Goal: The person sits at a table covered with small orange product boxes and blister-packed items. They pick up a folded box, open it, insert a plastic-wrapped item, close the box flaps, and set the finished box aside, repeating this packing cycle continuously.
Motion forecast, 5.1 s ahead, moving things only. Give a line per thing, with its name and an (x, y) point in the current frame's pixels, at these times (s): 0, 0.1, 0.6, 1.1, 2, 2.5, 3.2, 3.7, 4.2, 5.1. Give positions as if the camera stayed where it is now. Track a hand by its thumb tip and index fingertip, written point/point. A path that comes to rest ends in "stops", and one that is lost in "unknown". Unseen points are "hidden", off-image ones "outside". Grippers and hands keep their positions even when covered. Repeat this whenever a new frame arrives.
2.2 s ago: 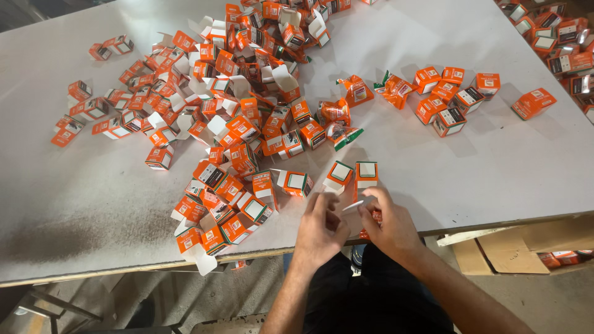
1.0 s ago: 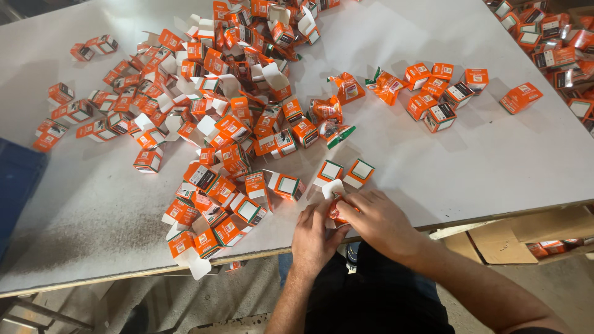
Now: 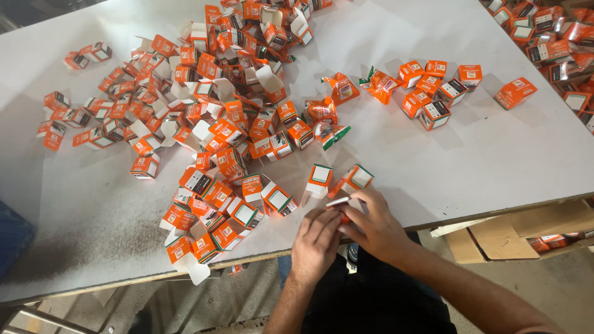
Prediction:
small orange product box: (341, 211) (342, 210) (337, 204) (335, 204) (342, 215) (386, 204) (417, 127) stops
small orange product box: (353, 181) (353, 181) (353, 181) (353, 181) (353, 181) (353, 181) (339, 212) (346, 214) (345, 209) (340, 209)
orange plastic-wrapped item: (329, 135) (329, 135) (329, 135) (329, 135) (329, 135) (329, 135) (349, 166) (377, 219) hidden hidden
left hand: (341, 232)/(341, 214) (337, 233)/(339, 213) (343, 230)/(336, 210) (337, 228)/(336, 211) (348, 238)/(331, 218) (357, 234)/(356, 214) (341, 236)/(337, 198) (353, 231)/(342, 198) (349, 223)/(332, 207) (350, 226)/(340, 198)
right hand: (341, 228)/(344, 208) (344, 229)/(346, 204) (348, 226)/(354, 195) (349, 224)/(348, 196) (351, 230)/(345, 218) (397, 222)/(380, 208) (340, 170)/(340, 152) (371, 210)/(366, 205) (360, 199)/(362, 194) (346, 230)/(350, 209)

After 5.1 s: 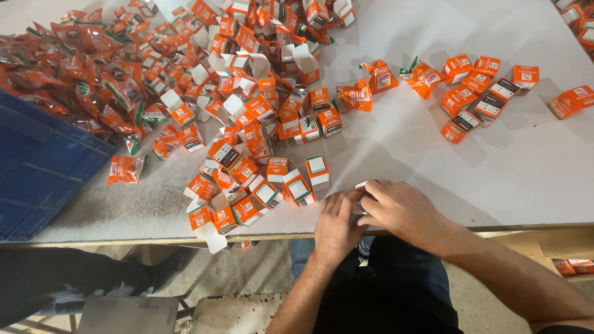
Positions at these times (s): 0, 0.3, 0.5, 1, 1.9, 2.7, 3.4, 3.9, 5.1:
small orange product box: (361, 202) (366, 202) (367, 203) (369, 200) (367, 200) (372, 201) (436, 102) stops
small orange product box: (317, 172) (317, 172) (317, 172) (317, 172) (317, 172) (317, 172) (317, 172) (317, 172) (370, 197)
small orange product box: (298, 188) (298, 188) (298, 188) (298, 188) (298, 188) (298, 188) (301, 206) (359, 203) (283, 245)
orange plastic-wrapped item: (354, 97) (354, 97) (354, 97) (354, 97) (354, 97) (354, 97) (383, 152) hidden (400, 199)
left hand: (365, 222)/(360, 192) (370, 220)/(362, 200) (375, 220)/(365, 189) (369, 218)/(359, 197) (365, 219)/(360, 207) (355, 228)/(365, 212) (311, 223)/(298, 219) (363, 220)/(354, 202) (371, 216)/(362, 187)
right hand: (362, 225)/(369, 205) (385, 224)/(375, 200) (383, 208)/(371, 193) (368, 213)/(372, 195) (372, 208)/(373, 183) (386, 215)/(377, 200) (366, 156)/(378, 148) (381, 228)/(371, 211) (396, 211)/(404, 180)

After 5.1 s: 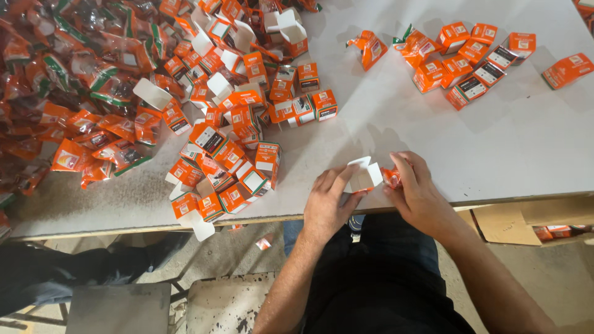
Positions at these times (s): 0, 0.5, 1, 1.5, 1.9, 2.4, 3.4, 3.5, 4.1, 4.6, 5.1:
small orange product box: (362, 176) (354, 177) (357, 176) (358, 174) (358, 184) (358, 180) (383, 141) (405, 90) (405, 98) stops
small orange product box: (324, 104) (324, 104) (324, 104) (324, 104) (324, 104) (324, 104) (324, 104) (324, 104) (318, 152) (332, 189) (347, 184)
orange plastic-wrapped item: (392, 177) (355, 193) (356, 183) hidden hidden hidden hidden hidden hidden hidden hidden
orange plastic-wrapped item: (369, 48) (369, 48) (369, 48) (369, 48) (369, 48) (369, 48) (369, 48) (369, 48) (364, 116) (370, 148) (377, 186)
left hand: (362, 195)/(353, 166) (360, 196)/(351, 167) (361, 198)/(350, 177) (352, 198)/(354, 185) (351, 197)/(337, 187) (357, 199)/(350, 186) (346, 196)/(355, 173) (338, 165)/(342, 135) (329, 176)/(324, 154) (338, 206)/(330, 190) (340, 199)/(332, 183)
right hand: (387, 189)/(395, 158) (363, 193)/(355, 182) (366, 186)/(365, 176) (364, 195)/(360, 179) (364, 199)/(353, 181) (360, 195)/(354, 183) (384, 163)/(379, 144) (387, 112)/(387, 87) (345, 126)/(356, 110) (373, 212)/(373, 200) (356, 177)/(359, 172)

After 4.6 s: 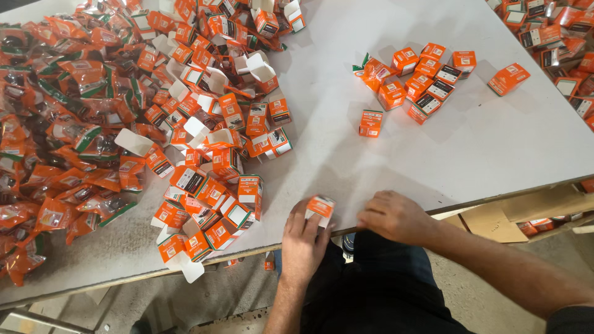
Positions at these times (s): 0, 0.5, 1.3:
small orange product box: (318, 211) (332, 204) (329, 196)
orange plastic-wrapped item: (351, 166) (362, 202) (334, 194)
left hand: (329, 226)/(319, 211) (330, 219)/(320, 204) (338, 216)/(324, 191)
right hand: (364, 227)/(362, 215) (342, 196)/(344, 190) (345, 217)/(338, 207)

